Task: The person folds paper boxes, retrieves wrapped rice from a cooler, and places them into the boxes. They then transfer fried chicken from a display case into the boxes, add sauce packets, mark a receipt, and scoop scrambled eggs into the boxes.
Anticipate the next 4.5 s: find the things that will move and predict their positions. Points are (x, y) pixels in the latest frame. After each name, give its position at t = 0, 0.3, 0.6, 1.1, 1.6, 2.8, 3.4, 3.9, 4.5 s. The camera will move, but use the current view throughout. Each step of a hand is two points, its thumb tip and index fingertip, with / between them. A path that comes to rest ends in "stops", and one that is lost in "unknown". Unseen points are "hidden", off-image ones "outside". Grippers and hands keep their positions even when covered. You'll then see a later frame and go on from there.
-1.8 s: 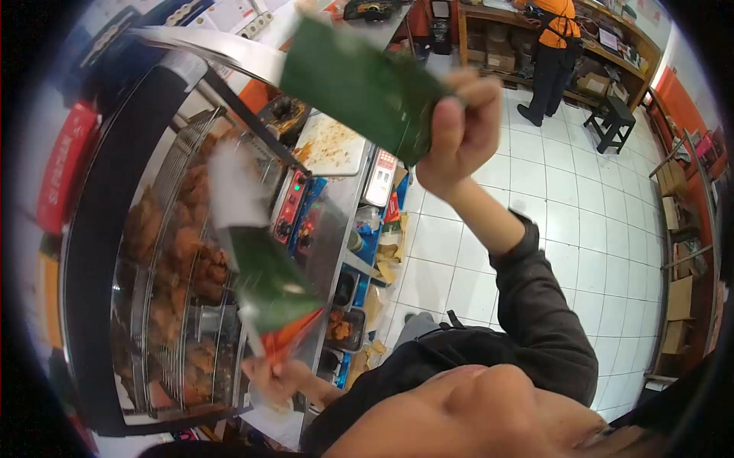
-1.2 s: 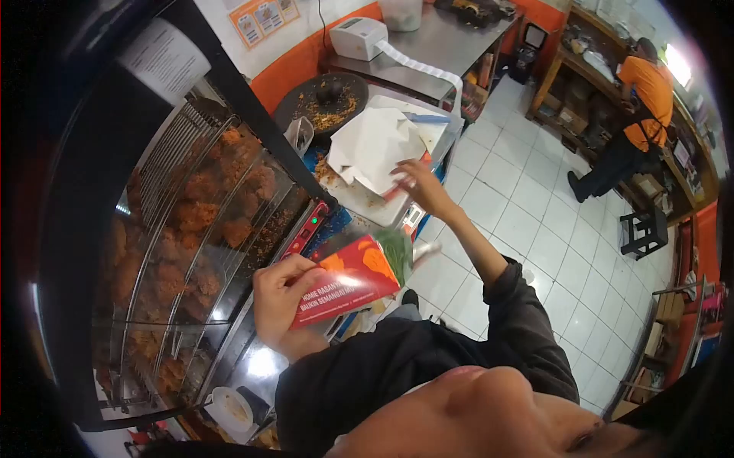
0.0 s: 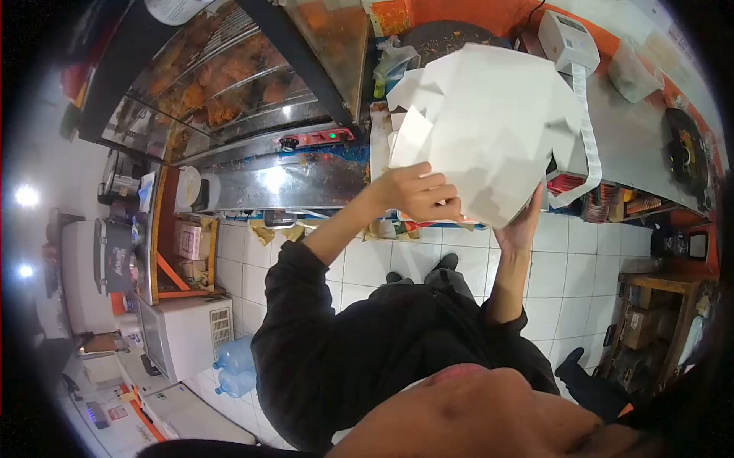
red and green paper box: (487, 132) (444, 150) (363, 203) (321, 312) (334, 317) (378, 298) (439, 291) (614, 166) (612, 99)
red and green paper box: hidden hidden (433, 150) (433, 150) (433, 150) (433, 150) (433, 150) (456, 118) (454, 116)
left hand: (452, 206)/(448, 200) (456, 265)/(448, 244) (355, 293)/(347, 274) (298, 325)/(310, 323) (345, 341)/(343, 329) (366, 320)/(357, 281) (409, 298)/(404, 264) (500, 171)/(485, 141) (461, 131)/(460, 128)
right hand: (537, 181)/(512, 162) (455, 247)/(481, 207) (349, 292)/(375, 241) (321, 290)/(320, 282) (337, 329)/(339, 324) (363, 290)/(349, 276) (414, 299)/(404, 287) (582, 157)/(589, 146) (530, 129)/(529, 117)

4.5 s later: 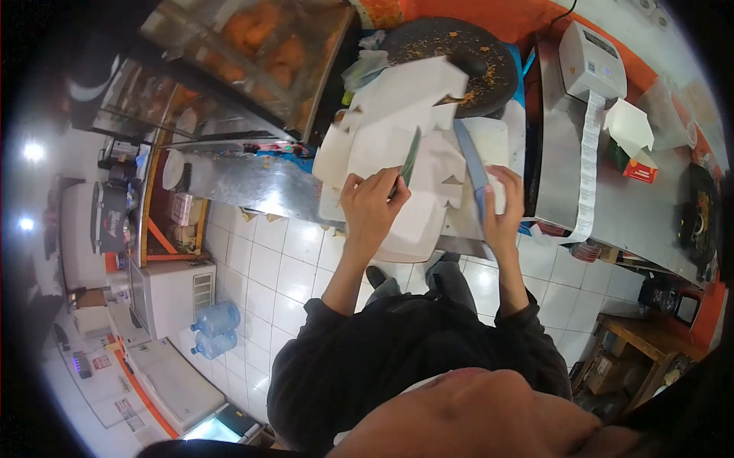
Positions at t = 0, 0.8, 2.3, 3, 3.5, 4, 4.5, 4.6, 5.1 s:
red and green paper box: (396, 155) (260, 326) (317, 346) (493, 306) (608, 208) (614, 197) stops
red and green paper box: hidden (400, 188) (400, 188) (400, 188) (400, 188) (397, 187) (422, 173) (424, 181) (334, 322)
left hand: (395, 178)/(393, 175) (263, 331)/(273, 336) (327, 347)/(325, 306) (457, 303)/(454, 254) (432, 248)/(429, 219) (432, 250)/(432, 227) (409, 236)/(407, 220) (385, 240)/(382, 225) (286, 364)/(293, 351)
right hand: (488, 184)/(492, 168) (267, 339)/(261, 331) (313, 316)/(295, 308) (451, 310)/(483, 296) (579, 192)/(597, 181) (434, 242)/(442, 226) (415, 227)/(425, 214) (407, 226)/(415, 213) (357, 354)/(330, 324)

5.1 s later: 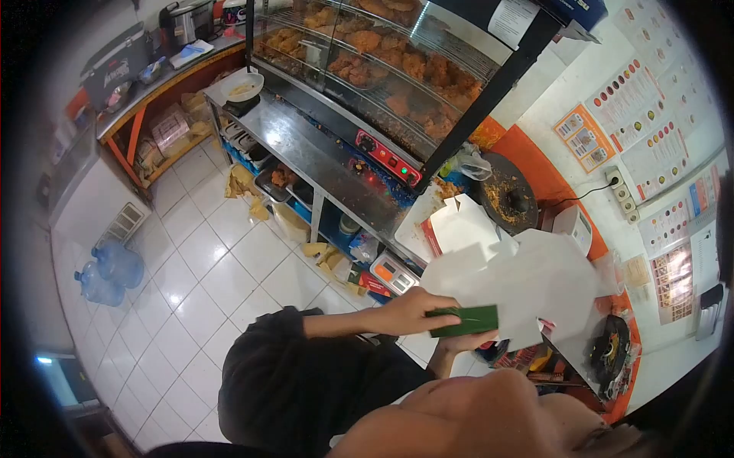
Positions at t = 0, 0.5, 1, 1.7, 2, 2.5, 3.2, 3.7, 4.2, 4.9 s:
red and green paper box: (505, 292) (368, 303) (369, 314) (379, 301) (386, 299) (403, 311) (453, 306) (569, 360) (592, 330) (587, 331)
red and green paper box: (461, 229) (461, 229) (461, 229) (461, 229) (461, 229) (461, 229) (461, 229) (461, 239) (485, 234) (483, 323)
left hand: (453, 325)/(457, 315) (354, 306)/(353, 312) (347, 327)/(348, 327) (335, 279)/(346, 305) (342, 303)/(341, 312) (373, 339)/(357, 307) (427, 306)/(423, 271) (441, 278)/(441, 270) (471, 265)/(476, 262) (453, 319)/(450, 324)
right hand: (496, 326)/(490, 297) (363, 317)/(369, 311) (363, 331)/(367, 319) (395, 313)/(395, 315) (405, 309)/(409, 310) (380, 299)/(376, 279) (442, 309)/(467, 293) (569, 338)/(572, 340) (585, 323)/(592, 324) (495, 331)/(497, 322)

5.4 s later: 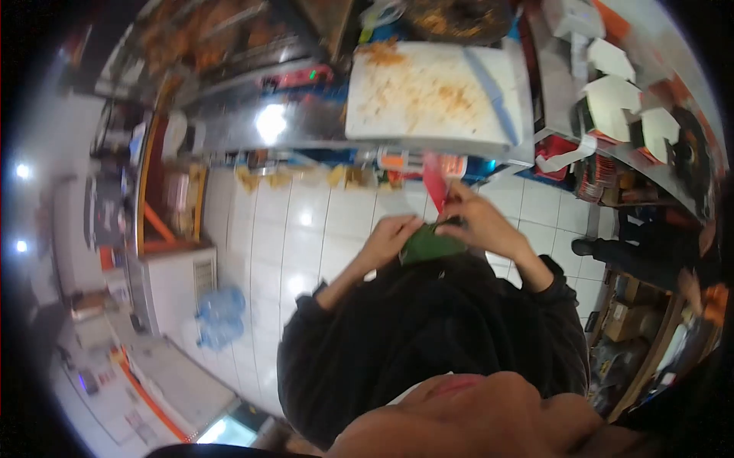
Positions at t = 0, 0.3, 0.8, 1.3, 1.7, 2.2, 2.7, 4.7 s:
red and green paper box: (431, 218) (410, 154) (417, 197) (472, 238) (512, 224) (683, 156) (672, 98) hidden
left hand: (419, 220)/(419, 226) (429, 229)/(424, 215) (357, 220)/(365, 190) (447, 254)/(445, 212) (484, 229)/(484, 195) (599, 171)/(601, 126) (514, 97)/(508, 84) (252, 295)/(253, 296)
right hand: (443, 230)/(443, 215) (439, 201)/(455, 174) (454, 193)/(458, 168) (465, 201)/(460, 187) (502, 219)/(485, 205) (678, 132)/(681, 139) (657, 89)/(661, 83) (116, 226)/(115, 229)

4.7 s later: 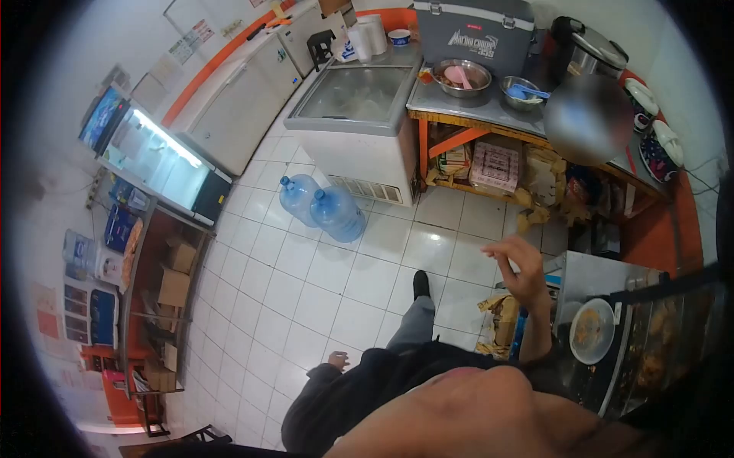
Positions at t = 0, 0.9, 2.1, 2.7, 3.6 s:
left hand: (352, 353)/(351, 349) (436, 8)/outside unknown
right hand: (503, 252)/(496, 250) (518, 50)/(513, 49) unknown

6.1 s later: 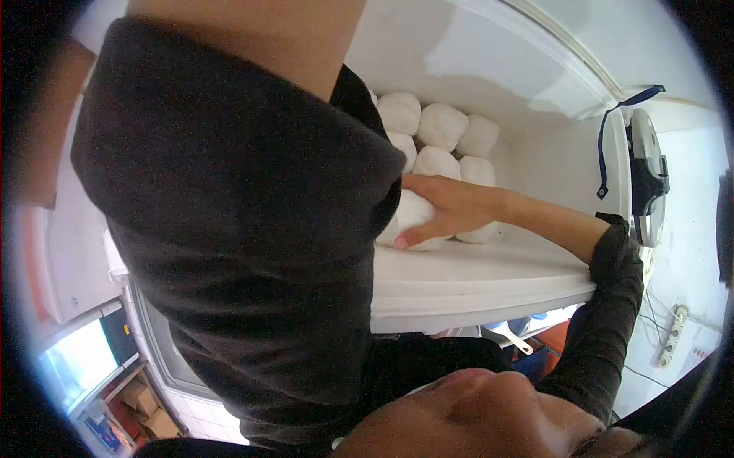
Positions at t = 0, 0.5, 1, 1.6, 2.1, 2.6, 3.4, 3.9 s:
gray cooler lid: hidden hidden outside (523, 136) (523, 136) (523, 136) hidden hidden
rice portions in red-printed wrappers: hidden hidden (551, 264) (551, 264) (551, 264) (550, 260) (527, 433) outside
rice portions in plain white wrappers: hidden hidden (599, 208) (576, 336) (497, 307) (484, 315) (509, 372) outside

